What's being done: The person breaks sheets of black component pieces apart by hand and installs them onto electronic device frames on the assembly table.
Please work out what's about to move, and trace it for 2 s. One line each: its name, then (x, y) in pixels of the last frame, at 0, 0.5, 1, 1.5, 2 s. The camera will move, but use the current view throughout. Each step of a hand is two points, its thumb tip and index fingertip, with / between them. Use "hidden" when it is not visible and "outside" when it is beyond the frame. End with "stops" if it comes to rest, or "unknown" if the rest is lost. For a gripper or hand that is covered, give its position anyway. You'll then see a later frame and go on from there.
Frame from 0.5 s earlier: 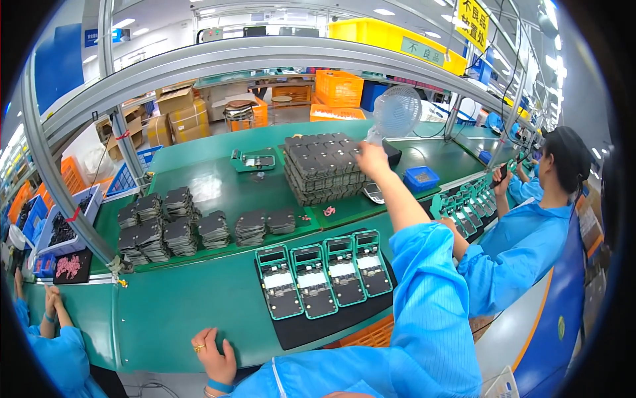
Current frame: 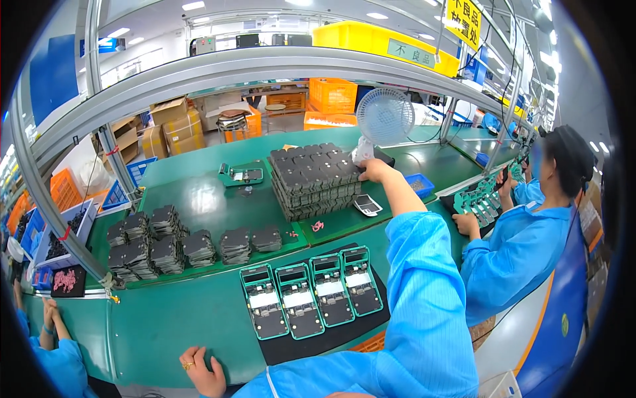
black sheet of component pieces: (314, 164) (314, 163) (298, 185) (277, 195) (246, 179)
left hand: (215, 361)/(201, 348) (209, 363)/(202, 353) (257, 230)/(270, 242) (243, 217)/(249, 209) (188, 199)/(206, 194)
right hand: (360, 183)/(358, 167) (360, 180)/(359, 166) (321, 216)/(335, 201) (329, 174)/(342, 176) (292, 156)/(291, 164)

